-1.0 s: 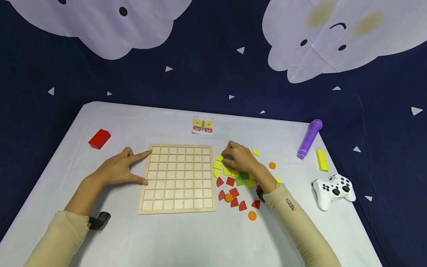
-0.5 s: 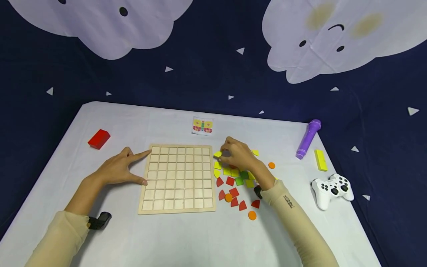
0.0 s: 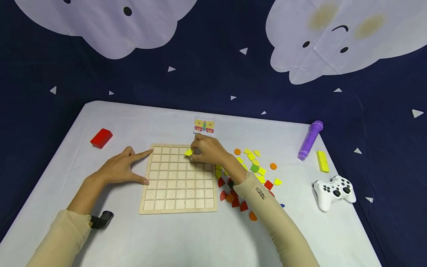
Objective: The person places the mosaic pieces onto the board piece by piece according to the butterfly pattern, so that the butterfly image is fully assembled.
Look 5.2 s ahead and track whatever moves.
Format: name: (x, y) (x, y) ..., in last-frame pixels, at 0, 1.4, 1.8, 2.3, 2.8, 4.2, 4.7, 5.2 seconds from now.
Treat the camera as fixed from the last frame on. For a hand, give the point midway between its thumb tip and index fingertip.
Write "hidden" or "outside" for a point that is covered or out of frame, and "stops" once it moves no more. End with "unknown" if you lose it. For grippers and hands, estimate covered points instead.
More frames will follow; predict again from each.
yellow quarter-circle tile: (188, 153) (156, 159) stops
yellow square tile: (219, 167) (219, 167) (219, 167) (219, 167) (218, 165) (167, 157) stops
right hand: (192, 154) (157, 159) (175, 156) (217, 162) (221, 167) (171, 159) (167, 159) (178, 153)

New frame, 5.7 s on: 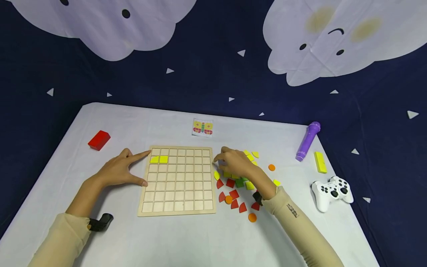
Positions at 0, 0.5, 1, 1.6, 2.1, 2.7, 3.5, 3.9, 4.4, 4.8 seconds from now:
yellow quarter-circle tile: (217, 175) (217, 175) (217, 176) (218, 174) (217, 172) (191, 160) (171, 158) stops
right hand: (217, 165) (217, 176) (218, 176) (220, 176) (218, 174) (191, 163) (172, 161) (171, 161) (194, 155) (226, 152)

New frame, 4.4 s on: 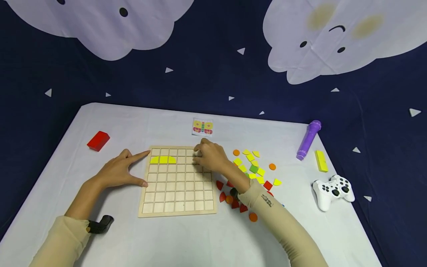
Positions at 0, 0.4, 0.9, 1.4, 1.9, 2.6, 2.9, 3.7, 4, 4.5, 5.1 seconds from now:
orange round tile: (236, 153) (236, 153) (236, 153) (235, 152) (223, 153) (188, 159) (183, 159) stops
right hand: (194, 155) (226, 152) (237, 154) (236, 154) (225, 154) (191, 161) (185, 161) (191, 156) (221, 153) (248, 152) (247, 153)

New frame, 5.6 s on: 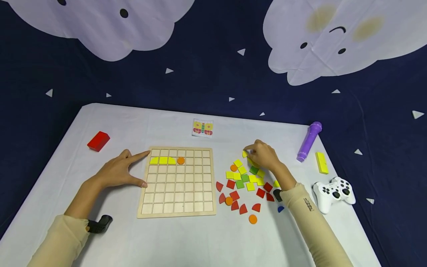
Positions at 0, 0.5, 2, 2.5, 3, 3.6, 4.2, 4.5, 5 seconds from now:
yellow quarter-circle tile: (245, 154) (241, 154) (189, 159) stops
yellow square tile: (238, 163) (238, 163) (238, 163) (238, 163) (238, 163) (238, 163) (238, 162) (237, 161) (211, 160)
right hand: (247, 153) (244, 155) (191, 160) (191, 162) (225, 157) (242, 162) (240, 164) (239, 164) (213, 162)

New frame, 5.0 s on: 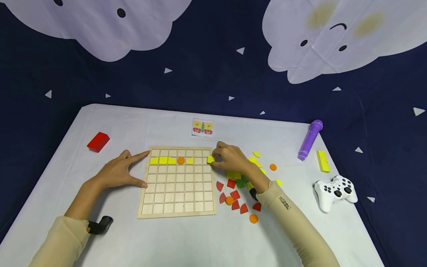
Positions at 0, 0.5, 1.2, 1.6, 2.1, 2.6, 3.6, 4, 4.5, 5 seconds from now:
yellow square tile: (211, 159) (198, 159) stops
yellow quarter-circle tile: (256, 154) (256, 154) (256, 154) (258, 154) (259, 154) (262, 156) (223, 155) (207, 158) stops
right hand: (213, 162) (199, 161) (203, 161) (239, 155) (262, 155) (265, 158) (225, 158) (210, 162) stops

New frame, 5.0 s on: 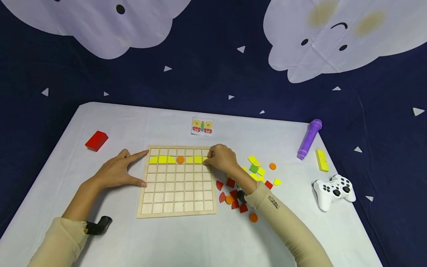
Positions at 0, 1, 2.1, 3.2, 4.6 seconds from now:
yellow square tile: hidden hidden (242, 170) (214, 163) (152, 168)
right hand: (207, 162) (211, 161) (245, 170) (217, 166) (155, 169)

